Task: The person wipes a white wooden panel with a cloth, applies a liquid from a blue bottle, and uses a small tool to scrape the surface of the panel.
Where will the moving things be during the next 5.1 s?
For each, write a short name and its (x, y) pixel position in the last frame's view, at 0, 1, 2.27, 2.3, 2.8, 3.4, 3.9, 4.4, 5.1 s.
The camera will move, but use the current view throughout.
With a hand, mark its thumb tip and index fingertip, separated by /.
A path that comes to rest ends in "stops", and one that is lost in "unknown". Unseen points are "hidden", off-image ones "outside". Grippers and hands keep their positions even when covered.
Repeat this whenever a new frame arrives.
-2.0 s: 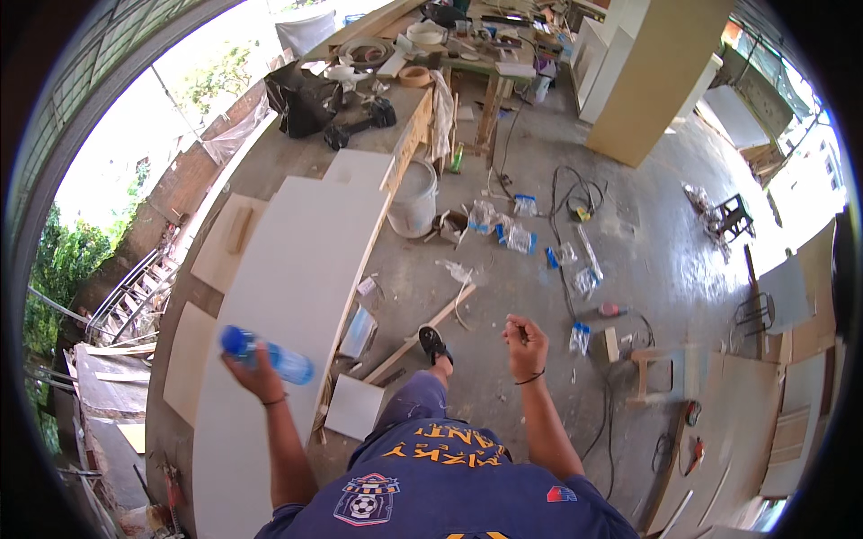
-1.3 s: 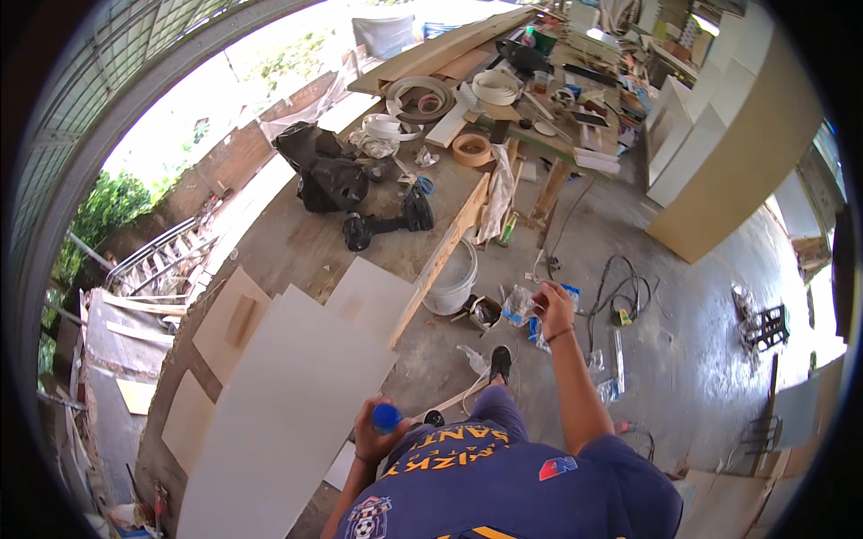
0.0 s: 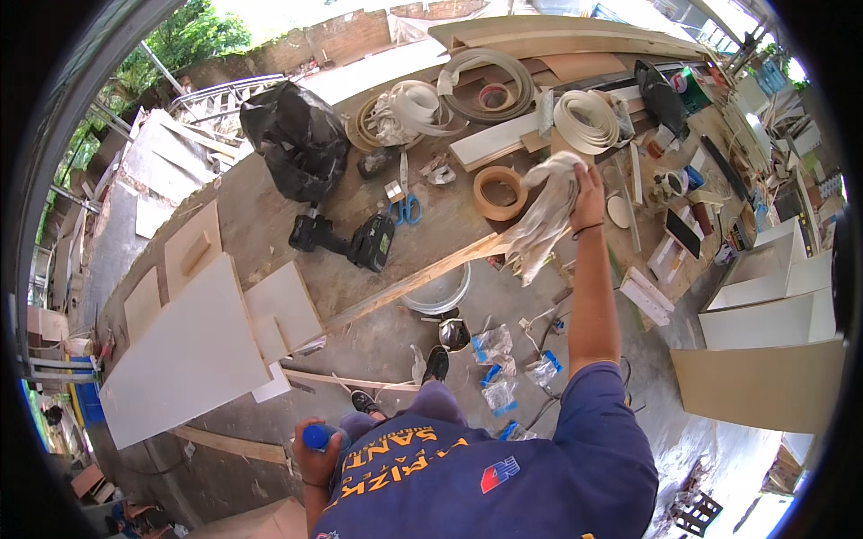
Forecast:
blue plastic bottle: (317, 439) (291, 485) (220, 459) (220, 458) (210, 466) (203, 485) (208, 503) (211, 515) (218, 525)
off-white cloth rag: (545, 213) (297, 453) (251, 424) (251, 422) (270, 378) (297, 379) (278, 384) (263, 385) (253, 392)
left hand: (337, 436)/(318, 423) (302, 489)/(286, 479) (236, 457)/(225, 446) (235, 455)/(225, 444) (217, 465)/(211, 457) (206, 480)/(200, 476) (210, 495)/(204, 493) (209, 508)/(205, 508) (215, 517)/(212, 518)
right hand: (580, 166)/(572, 161) (282, 484)/(277, 473) (231, 437)/(231, 433) (232, 436)/(232, 432) (252, 396)/(248, 388) (280, 373)/(278, 359) (245, 394)/(238, 380) (248, 400)/(239, 390) (235, 401)/(226, 387)

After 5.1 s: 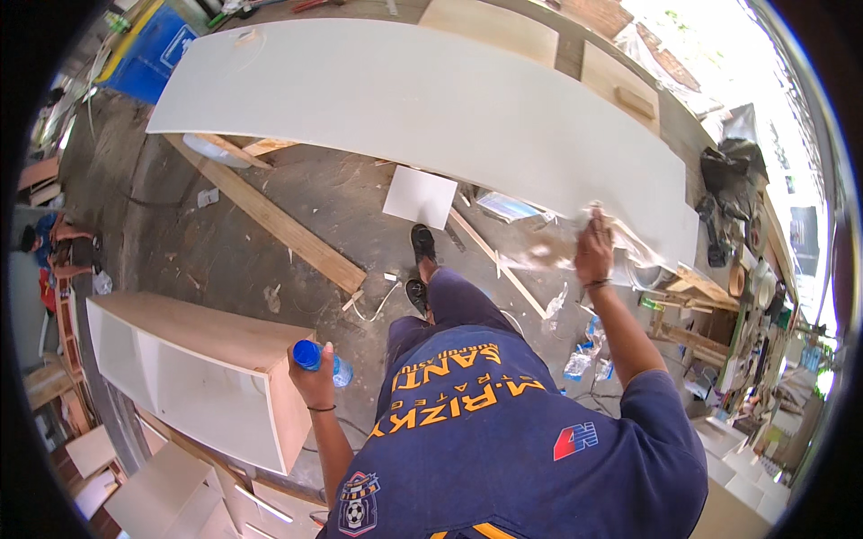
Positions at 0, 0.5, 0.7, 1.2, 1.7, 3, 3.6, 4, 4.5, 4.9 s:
blue plastic bottle: (321, 362) (350, 250) (338, 268) (311, 291) (253, 274) (199, 302) (161, 247) (138, 184) (137, 170) (137, 163)
off-white cloth rag: (580, 240) (379, 128) (365, 169) (374, 166) (383, 168) (438, 195) (306, 153) (201, 134) (221, 138) (218, 149)
left hand: (327, 347)/(310, 344) (377, 245)/(352, 228) (363, 262)/(339, 253) (316, 275)/(300, 279) (270, 260)/(252, 257) (198, 287)/(190, 285) (168, 239)/(158, 232) (148, 181)/(141, 172) (147, 171)/(145, 160) (143, 168)/(144, 156)
right hand: (583, 237)/(586, 218) (330, 152)/(313, 139) (394, 173)/(383, 166) (382, 171)/(369, 167) (399, 174)/(389, 168) (447, 199)/(474, 172) (306, 183)/(312, 140) (200, 158)/(196, 137) (203, 162)/(204, 142) (226, 164)/(237, 138)

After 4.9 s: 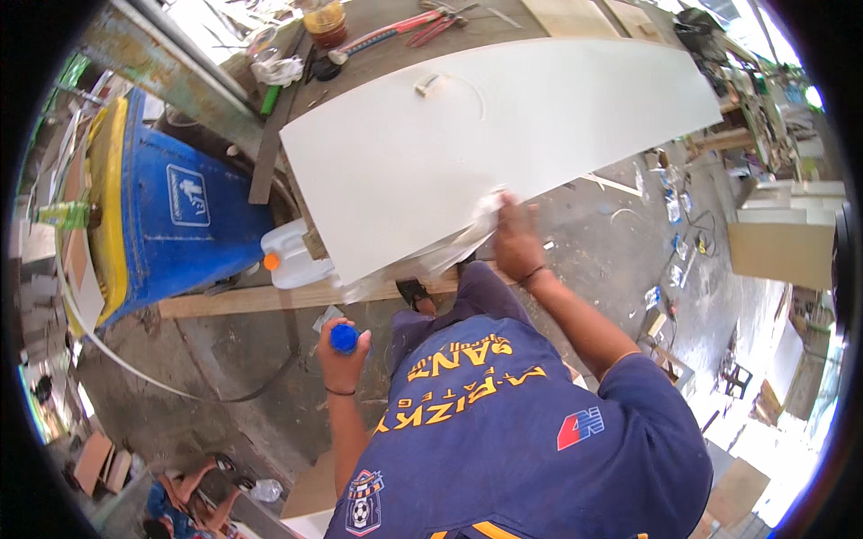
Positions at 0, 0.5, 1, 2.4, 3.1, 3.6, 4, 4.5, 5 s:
blue plastic bottle: (344, 340) (340, 312) (339, 315) (371, 308) (404, 295) (439, 283) (462, 283) (488, 275) (457, 282)
off-white cloth rag: (465, 232) (509, 212) (492, 222) (504, 217) (478, 228) (494, 254) (518, 245) (541, 218) (543, 186)
left hand: (367, 334)/(347, 323) (364, 314)/(350, 294) (363, 320)/(349, 299) (392, 314)/(379, 292) (428, 302)/(411, 284) (484, 286)/(463, 263) (506, 282)/(480, 263) (516, 275)/(493, 259) (484, 273)/(460, 267)
right hand: (499, 236)/(498, 204) (529, 189)/(534, 186) (505, 212)/(509, 213) (521, 198)/(524, 204) (472, 241)/(472, 239) (501, 260)/(487, 249) (527, 254)/(513, 244) (550, 217)/(546, 207) (549, 194)/(548, 191)

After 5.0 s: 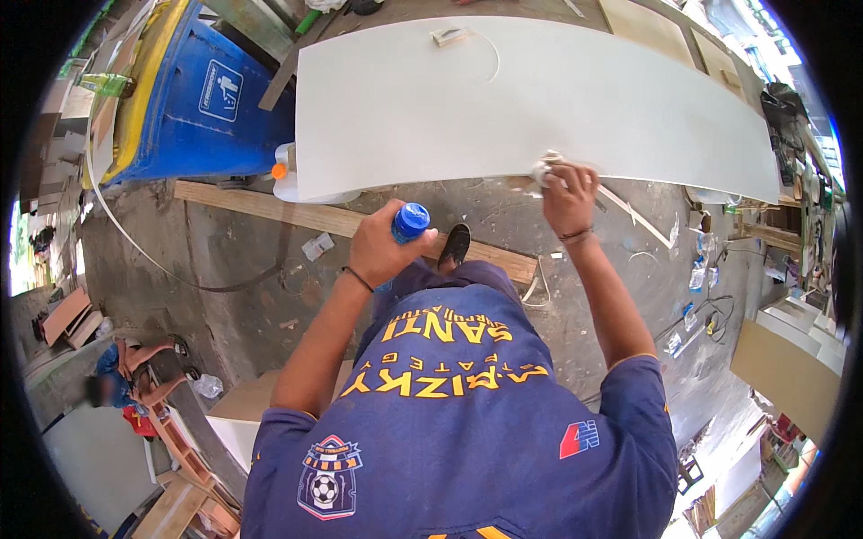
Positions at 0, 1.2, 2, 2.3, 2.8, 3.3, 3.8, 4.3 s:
blue plastic bottle: (402, 233) (389, 251) (381, 244) (399, 233) (340, 244) (302, 203) (237, 35) outside
off-white cloth rag: (542, 172) (492, 174) (582, 190) (475, 174) (636, 203) (386, 152) outside outside
left hand: (433, 234)/(412, 220) (422, 242)/(402, 232) (408, 239)/(388, 226) (429, 236)/(410, 220) (376, 237)/(357, 226) (353, 195)/(333, 151) outside outside
right hand: (547, 184)/(544, 179) (506, 185)/(500, 182) (595, 187)/(595, 176) (484, 187)/(480, 180) (658, 185)/(659, 176) (406, 148)/(409, 140) (187, 35)/(170, 0) (471, 121)/(511, 78)

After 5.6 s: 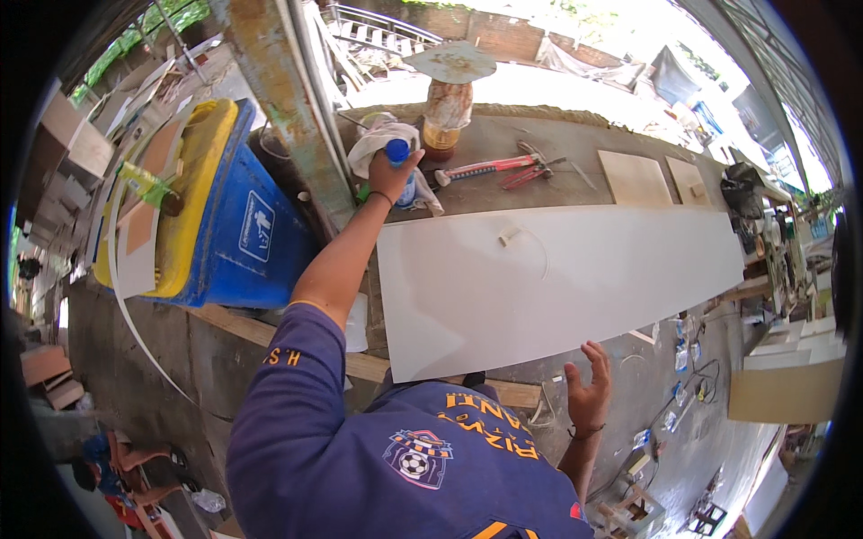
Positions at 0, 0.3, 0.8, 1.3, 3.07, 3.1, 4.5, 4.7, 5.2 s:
off-white cloth rag: (375, 146) (366, 180) stops
long white wooden panel: (566, 280) (566, 280) (566, 280) (566, 280) (644, 281) (647, 284) (734, 278) (730, 299) (729, 435)
small block scraping tool: (508, 236) (508, 236) (509, 231) (564, 249) (690, 327) (691, 329) (755, 350) (752, 390) (742, 456)
left hand: (419, 153)/(400, 150) (413, 172)/(390, 176) (373, 211)/(336, 197) (461, 237)/(442, 203) (640, 232)/(620, 231) (644, 235)/(625, 236) (624, 362)/(607, 346) (594, 414)/(559, 355) unknown
right hand: (569, 367)/(583, 348) (556, 365)/(566, 348) (505, 247)/(496, 228) (561, 246)/(563, 242) (691, 322)/(684, 316) (692, 324)/(685, 318) (747, 356)/(751, 347) (743, 400)/(754, 378) (725, 469)/(738, 455)

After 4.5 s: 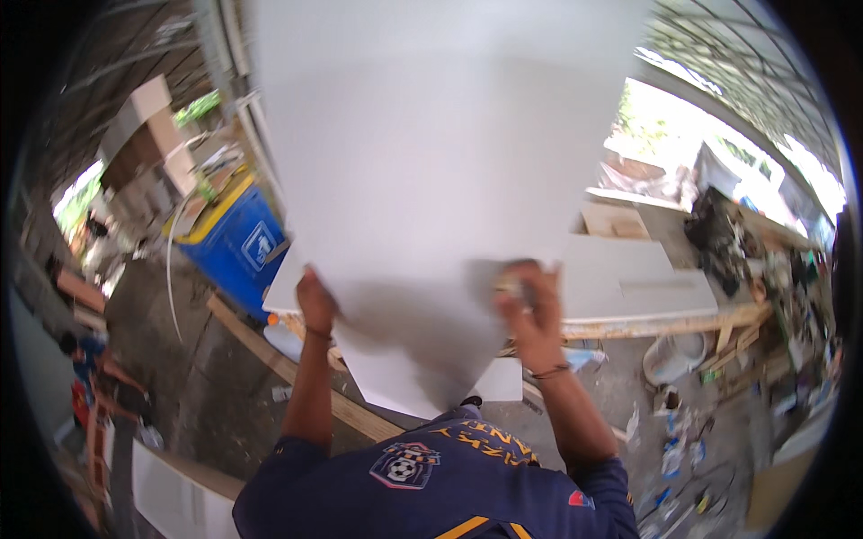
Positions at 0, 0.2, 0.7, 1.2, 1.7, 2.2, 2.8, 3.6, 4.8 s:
long white wooden panel: (438, 202) (326, 191) (272, 343) (295, 357) (317, 390) (335, 354) (416, 331) (434, 316) (453, 328)
small block scraping tool: (510, 287) (429, 308) (326, 385) (327, 398) (469, 323) (492, 284) (525, 242) (518, 224) hidden
left hand: (308, 266)/(328, 277) (263, 275)/(281, 258) unknown
right hand: (496, 297)/(502, 284) (414, 323)/(433, 288) (329, 408)/(333, 373) (336, 424)/(315, 392) (460, 327)/(465, 318) (482, 284)/(491, 276) (514, 245)/(520, 236) (509, 228)/(513, 223) (522, 246)/(524, 243)

